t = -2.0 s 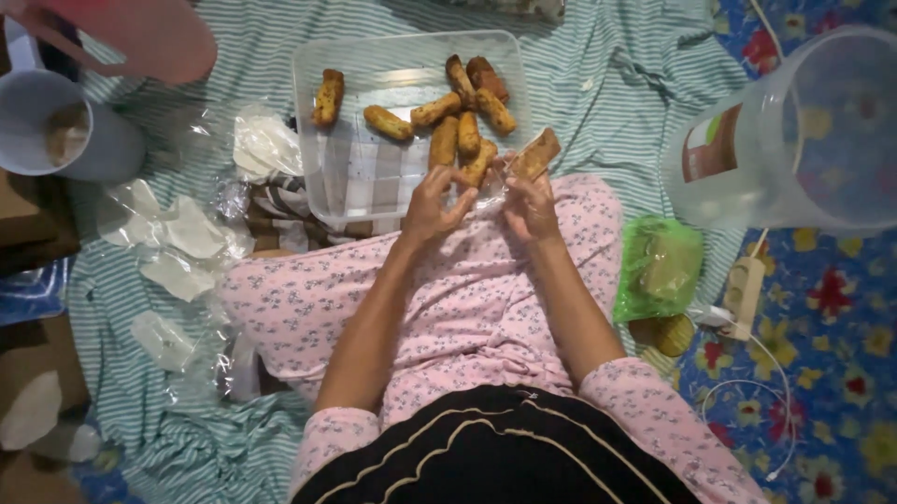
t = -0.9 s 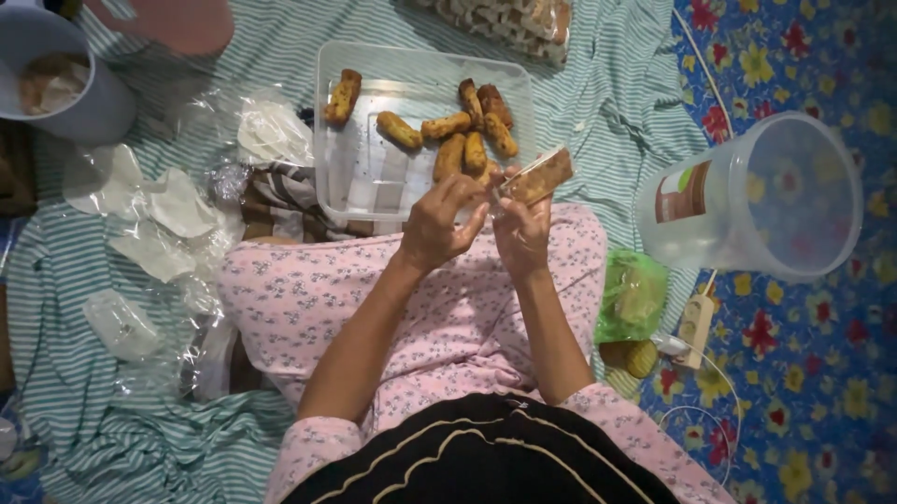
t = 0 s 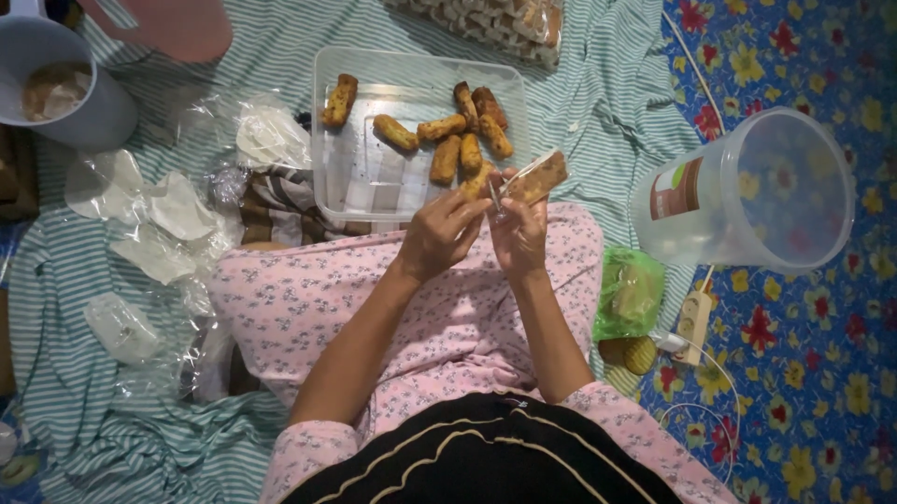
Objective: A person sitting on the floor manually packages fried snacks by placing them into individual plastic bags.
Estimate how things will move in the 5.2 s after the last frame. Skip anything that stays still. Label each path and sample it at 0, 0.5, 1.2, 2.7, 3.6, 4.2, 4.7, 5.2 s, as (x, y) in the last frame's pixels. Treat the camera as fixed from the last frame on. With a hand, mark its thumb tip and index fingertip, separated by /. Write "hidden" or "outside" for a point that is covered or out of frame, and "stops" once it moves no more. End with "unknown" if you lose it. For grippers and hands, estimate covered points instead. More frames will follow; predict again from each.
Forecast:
fried snack in clear plastic wrapper: (535, 179) (535, 183) (554, 175) (518, 181) (501, 190) (496, 197) stops
left hand: (480, 210)/(487, 206) (486, 220)/(493, 216) (495, 230)/(492, 231) (487, 226)/(485, 219) (483, 236)/(479, 234) (484, 225)/(482, 229) (479, 207)/(466, 223) (471, 211)/(464, 220)
right hand: (506, 201)/(527, 175) (489, 205)/(520, 175) (521, 183)/(543, 164) (497, 197)/(507, 178) (525, 177)/(496, 176) (507, 180)/(493, 186) (502, 181)/(490, 189) (495, 188)/(486, 181)

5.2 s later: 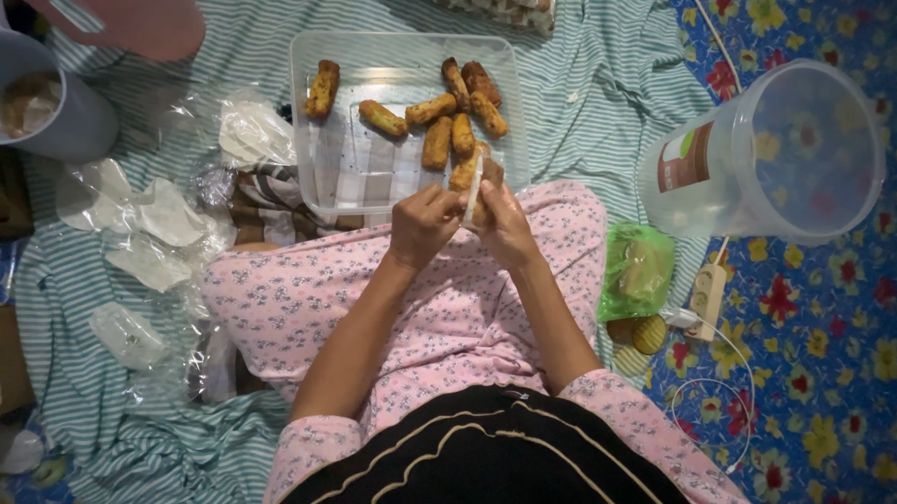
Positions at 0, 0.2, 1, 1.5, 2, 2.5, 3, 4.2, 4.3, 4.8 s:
fried snack in clear plastic wrapper: (481, 192) (479, 194) (477, 193) (472, 192) (467, 195) (475, 202) (476, 205) (463, 214) stops
left hand: (461, 204)/(454, 213) (464, 202)/(451, 213) (468, 210)/(476, 194) (467, 214)/(468, 187) (459, 210)/(456, 183) (465, 215)/(467, 190) (446, 195)/(441, 194) (452, 196)/(450, 178) (447, 191)/(446, 179) (431, 185)/(444, 164)
right hand: (484, 179)/(476, 172) (478, 185)/(473, 169) (471, 189)/(471, 176) (491, 192)/(460, 188) (483, 205)/(462, 196) (487, 206)/(475, 196) (490, 206)/(475, 192) (477, 213)/(461, 196) (476, 213)/(461, 197) (457, 249)/(455, 205)

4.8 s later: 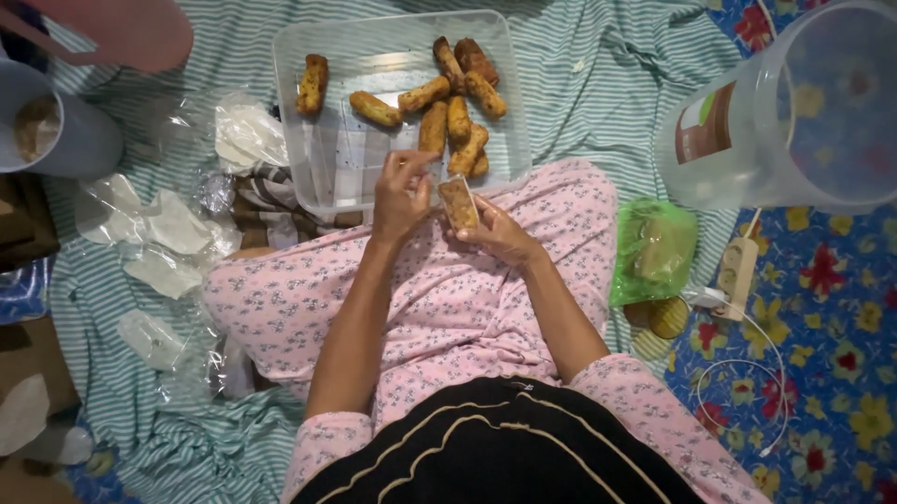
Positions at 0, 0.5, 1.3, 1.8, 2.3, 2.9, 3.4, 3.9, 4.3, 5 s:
fried snack in clear plastic wrapper: (458, 204) (462, 207) (462, 202) (468, 200) (469, 195) (478, 191) (474, 189) (465, 191) stops
left hand: (428, 178)/(438, 156) (459, 193)/(466, 198) (438, 188)/(460, 175) (457, 193)/(471, 182) (465, 197)/(478, 196) (443, 186)/(473, 190) (463, 200)/(477, 198) (433, 174)/(435, 151) (438, 178)/(451, 154) (425, 183)/(432, 157)
right hand: (458, 241)/(455, 196) (457, 239)/(454, 193) (460, 232)/(458, 193) (463, 229)/(463, 188) (465, 224)/(465, 184) (479, 213)/(473, 185) (474, 217)/(467, 185) (465, 222)/(463, 185) stops

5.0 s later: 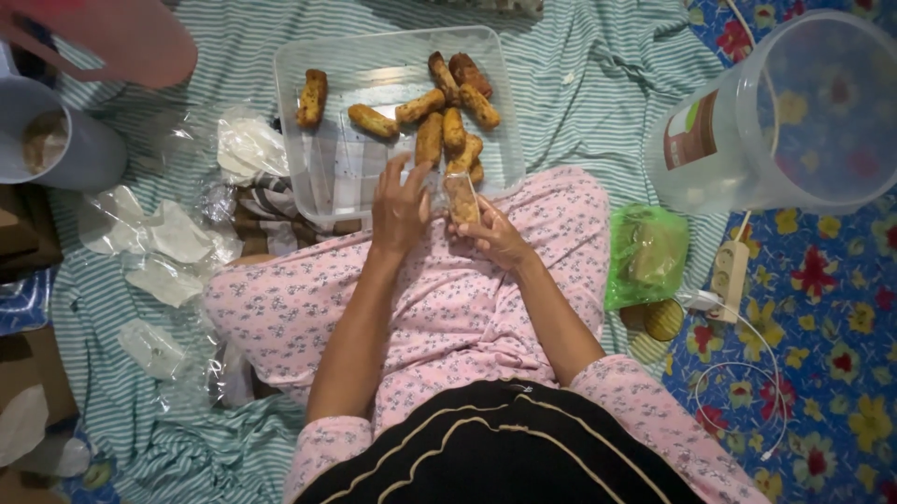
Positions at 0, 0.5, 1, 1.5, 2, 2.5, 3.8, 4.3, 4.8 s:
left hand: (425, 188)/(431, 163) (421, 185)/(435, 169) (422, 185)/(442, 163) (420, 180)/(433, 161) (439, 178)/(435, 185) (444, 182)/(436, 166) (448, 184)/(439, 166) (471, 209)/(458, 164) (445, 182)/(435, 153)

